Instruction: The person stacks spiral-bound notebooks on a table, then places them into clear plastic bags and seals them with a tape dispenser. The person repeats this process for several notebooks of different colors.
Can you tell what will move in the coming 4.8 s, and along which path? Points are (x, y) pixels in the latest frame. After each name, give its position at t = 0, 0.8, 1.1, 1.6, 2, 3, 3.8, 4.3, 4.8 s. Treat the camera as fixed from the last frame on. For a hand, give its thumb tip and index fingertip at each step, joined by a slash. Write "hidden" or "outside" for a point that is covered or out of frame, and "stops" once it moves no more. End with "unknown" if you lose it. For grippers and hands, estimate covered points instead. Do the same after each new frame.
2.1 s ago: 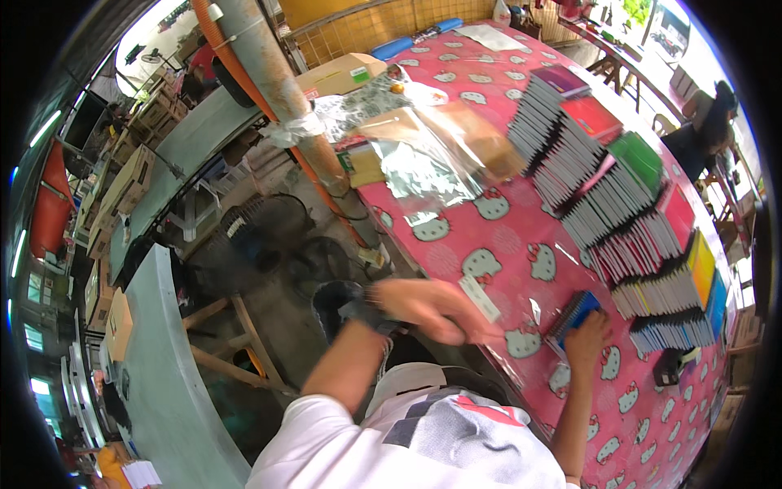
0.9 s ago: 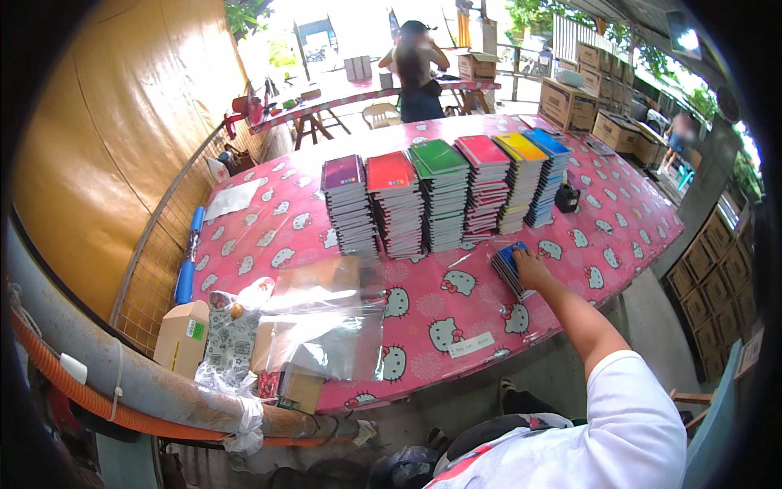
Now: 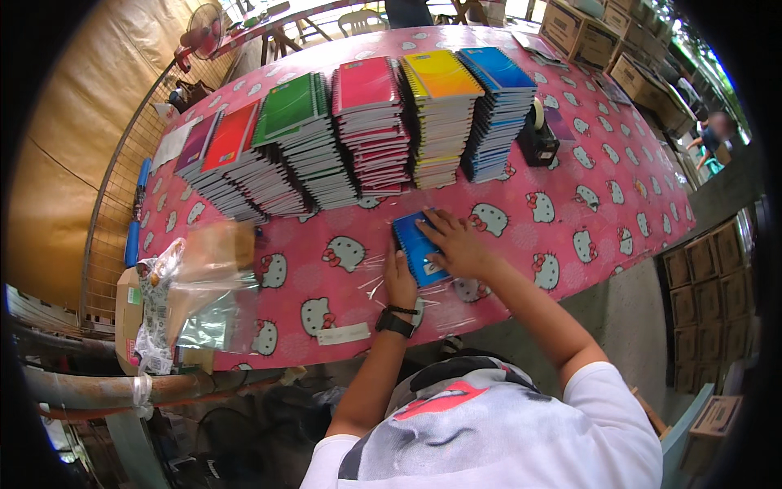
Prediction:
stack of spiral notebooks with blue cover: (422, 249) (428, 249) (416, 253) hidden hidden (400, 255) (436, 250) stops
clear plastic wrapping sheet: (415, 262) (427, 251) (416, 253) hidden hidden hidden (439, 257) stops
left hand: (398, 253)/(392, 240) (405, 251)/(399, 240) (406, 247)/(401, 234) (454, 221)/(452, 208) (449, 209)/(446, 197) (368, 180)/(367, 171) (394, 244)/(384, 223) (429, 265)/(414, 232) (443, 263)/(436, 228)
right hand: (431, 259)/(423, 219) (434, 261)/(444, 218) (419, 267)/(413, 229) (402, 239)/(398, 211) (396, 236)/(397, 212) (391, 226)/(396, 219) (431, 246)/(432, 251) (446, 277)/(437, 221) (449, 291)/(445, 228)

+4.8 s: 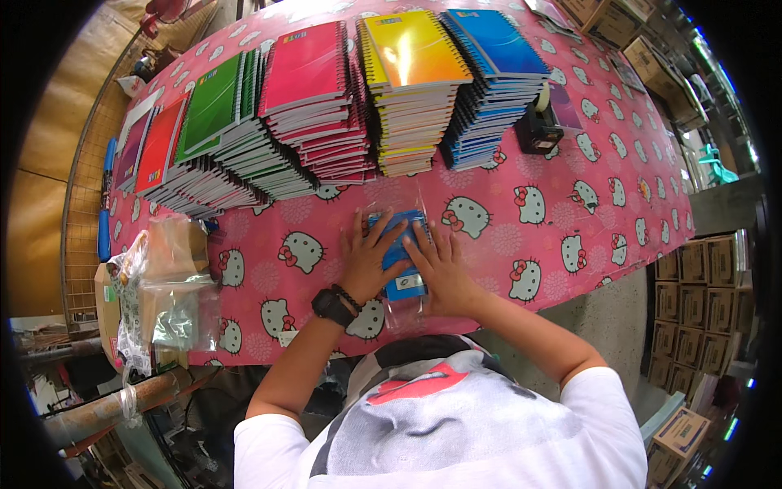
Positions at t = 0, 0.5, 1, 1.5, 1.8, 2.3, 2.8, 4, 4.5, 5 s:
piece of clear tape: hidden (542, 112) (499, 169) (438, 241) hidden hidden hidden hidden hidden hidden
right hand: (413, 297)/(412, 230) (544, 116)/(551, 121) (501, 167)/(501, 174) (439, 254)/(444, 232) (439, 282)/(436, 232) (446, 280)/(431, 228) (425, 243)/(421, 236) (428, 307)/(395, 283) (431, 314)/(396, 296) (446, 313)/(416, 282)

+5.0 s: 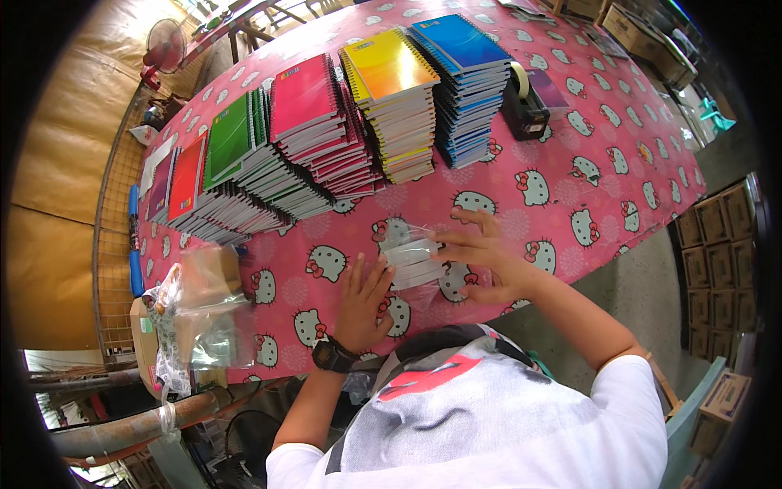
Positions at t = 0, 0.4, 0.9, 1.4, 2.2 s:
stack of spiral notebooks with blue cover: (412, 262) (412, 258) (415, 254) (413, 257) (423, 251)
piece of clear tape: hidden hidden hidden (532, 100) (469, 221)
left hand: (384, 310)/(393, 266) (391, 307)/(402, 262) (394, 297)/(416, 258) (400, 303)/(417, 261) (413, 293)/(419, 252)
right hand: (464, 295)/(430, 268) (453, 299)/(415, 278) (461, 179)/(451, 181) (537, 105)/(539, 106) (458, 255)/(462, 231)

